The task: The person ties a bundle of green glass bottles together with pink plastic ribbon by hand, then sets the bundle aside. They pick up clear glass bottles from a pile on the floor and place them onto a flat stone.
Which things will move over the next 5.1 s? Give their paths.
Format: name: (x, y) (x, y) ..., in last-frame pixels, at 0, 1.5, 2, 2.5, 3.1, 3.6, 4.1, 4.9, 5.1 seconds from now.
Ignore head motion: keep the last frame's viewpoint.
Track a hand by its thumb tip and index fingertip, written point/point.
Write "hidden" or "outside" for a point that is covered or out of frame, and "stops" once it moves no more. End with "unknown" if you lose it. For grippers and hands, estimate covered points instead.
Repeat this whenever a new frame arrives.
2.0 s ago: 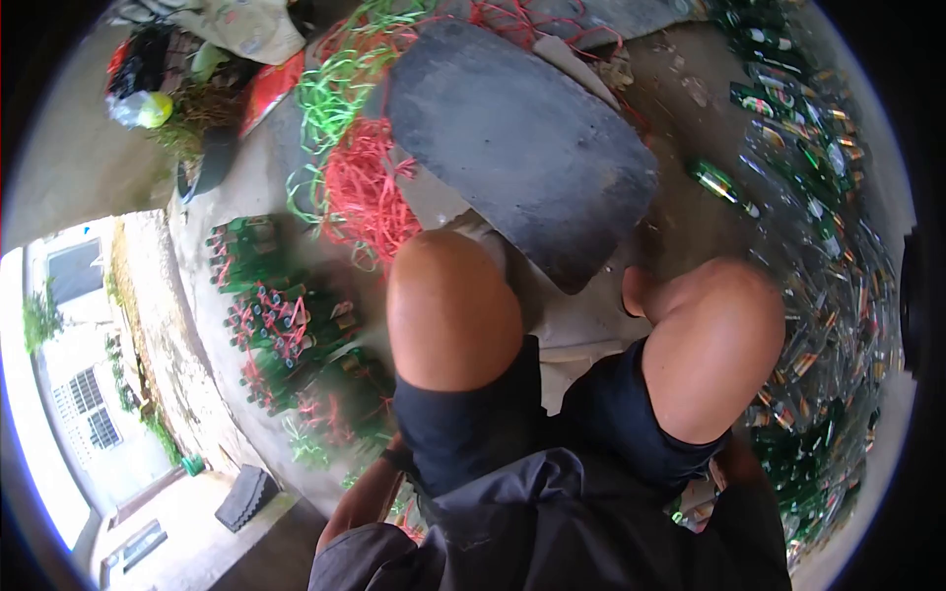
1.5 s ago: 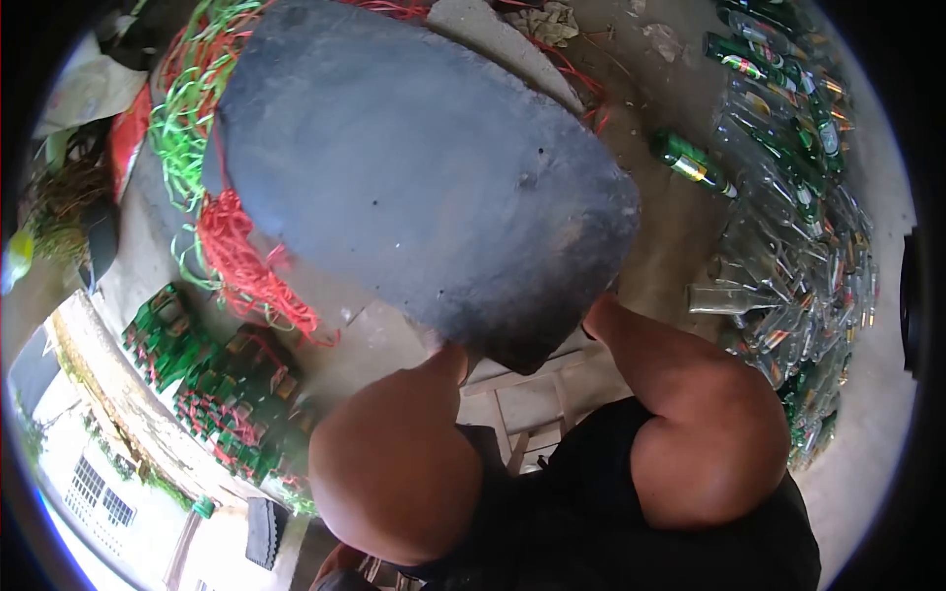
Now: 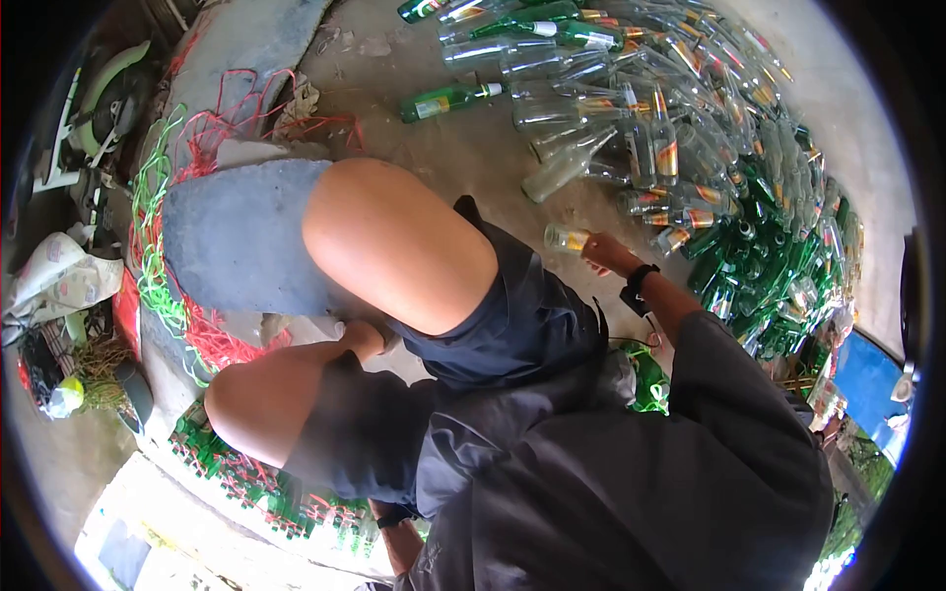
clear glass bottle with yellow label: (569, 239) (569, 242) (564, 214) (569, 221) hidden hidden hidden (212, 249) (250, 266)
right hand: (579, 256)/(584, 259) (586, 286)/(598, 274) (590, 254)/(603, 251) (582, 242)/(598, 235) (580, 234)/(591, 229) (586, 227)/(593, 226) (566, 188)/(582, 184) (219, 258)/(225, 230) (253, 271)/(257, 248)

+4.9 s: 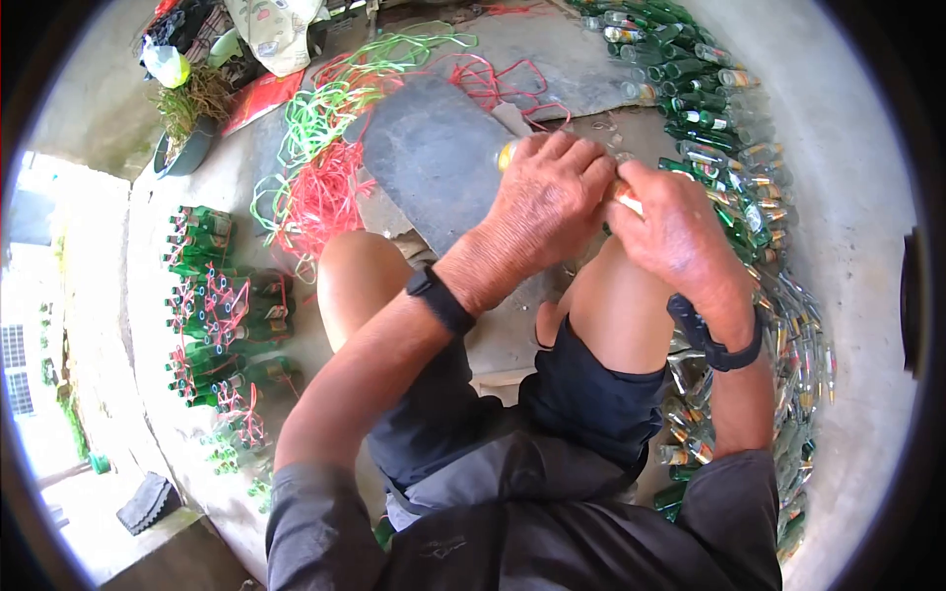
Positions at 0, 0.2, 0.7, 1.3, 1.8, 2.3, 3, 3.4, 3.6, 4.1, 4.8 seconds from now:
clear glass bottle with yellow label: (559, 171) (544, 207) (463, 165) (404, 155) (401, 157) (407, 158) (414, 157) (402, 153) stops
left hand: (598, 200)/(612, 163) (572, 229)/(584, 199) (479, 157)/(459, 147) (411, 130)/(398, 127) (402, 133)/(391, 131) (409, 134)/(390, 128) (413, 142)/(397, 133) (359, 174)/(367, 145) (354, 174)/(351, 140) (346, 160)/(347, 147) (330, 203)/(331, 186)
right hand: (617, 197)/(632, 193) (598, 223)/(610, 216) (620, 258)/(620, 238) (614, 270)/(622, 246) (609, 274)/(622, 251) (617, 280)/(631, 268) (700, 353)/(698, 350) (699, 358)/(706, 357) (697, 355)/(707, 351) (697, 356)/(704, 354) (676, 352)/(685, 354)

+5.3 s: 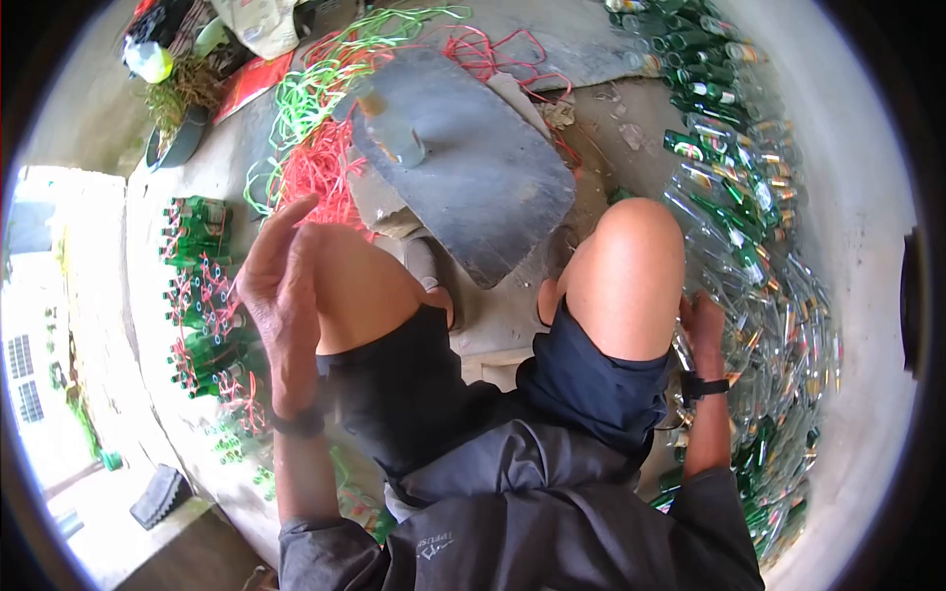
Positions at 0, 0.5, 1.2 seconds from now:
cloudy clear glass bottle: (670, 274) (624, 142) (440, 98)
right hand: (680, 297)/(694, 301) (672, 115)/(690, 115) (437, 55)/(464, 42)

